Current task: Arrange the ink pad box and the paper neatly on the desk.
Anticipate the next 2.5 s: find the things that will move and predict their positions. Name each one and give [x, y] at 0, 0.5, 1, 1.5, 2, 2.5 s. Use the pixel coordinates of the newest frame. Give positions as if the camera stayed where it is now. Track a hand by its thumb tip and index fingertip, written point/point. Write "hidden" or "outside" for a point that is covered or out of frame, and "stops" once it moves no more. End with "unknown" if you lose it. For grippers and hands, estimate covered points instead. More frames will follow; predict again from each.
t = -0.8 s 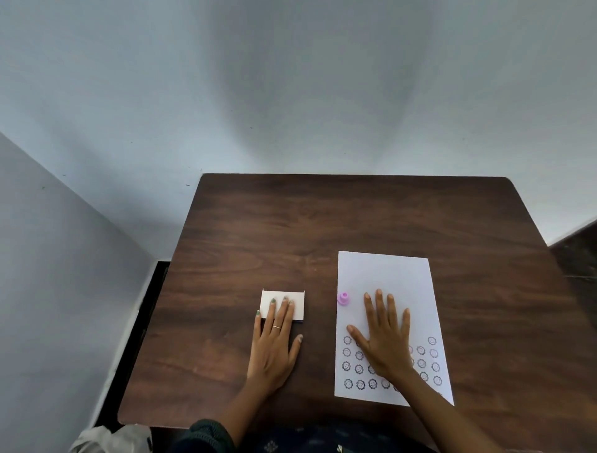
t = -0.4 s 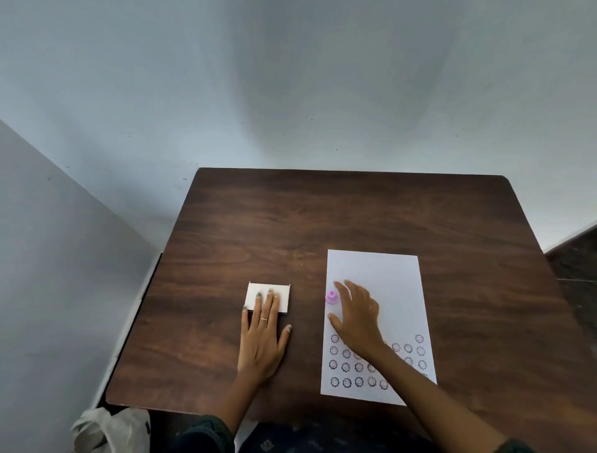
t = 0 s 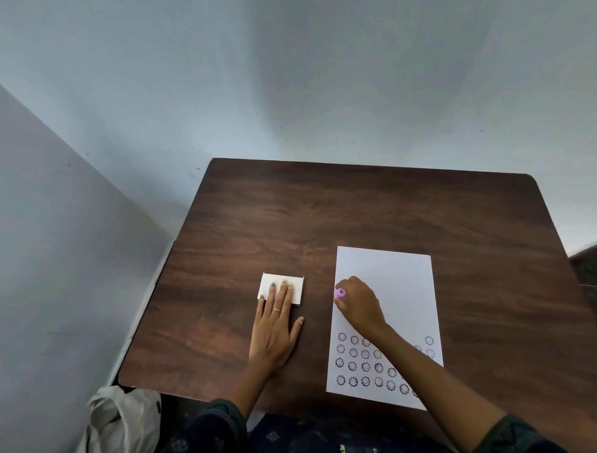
small pink stamp: [340, 293] [328, 264] [322, 263] stops
left hand: [300, 316]/[288, 285] [306, 294]/[297, 265] [305, 288]/[297, 261] [305, 288]/[297, 260] [305, 290]/[299, 260] [308, 287]/[302, 258]
right hand: [336, 289]/[340, 291] [326, 260]/[326, 258] [320, 256]/[323, 251] [335, 277]/[349, 251] [338, 286]/[355, 259] [336, 282]/[354, 256]

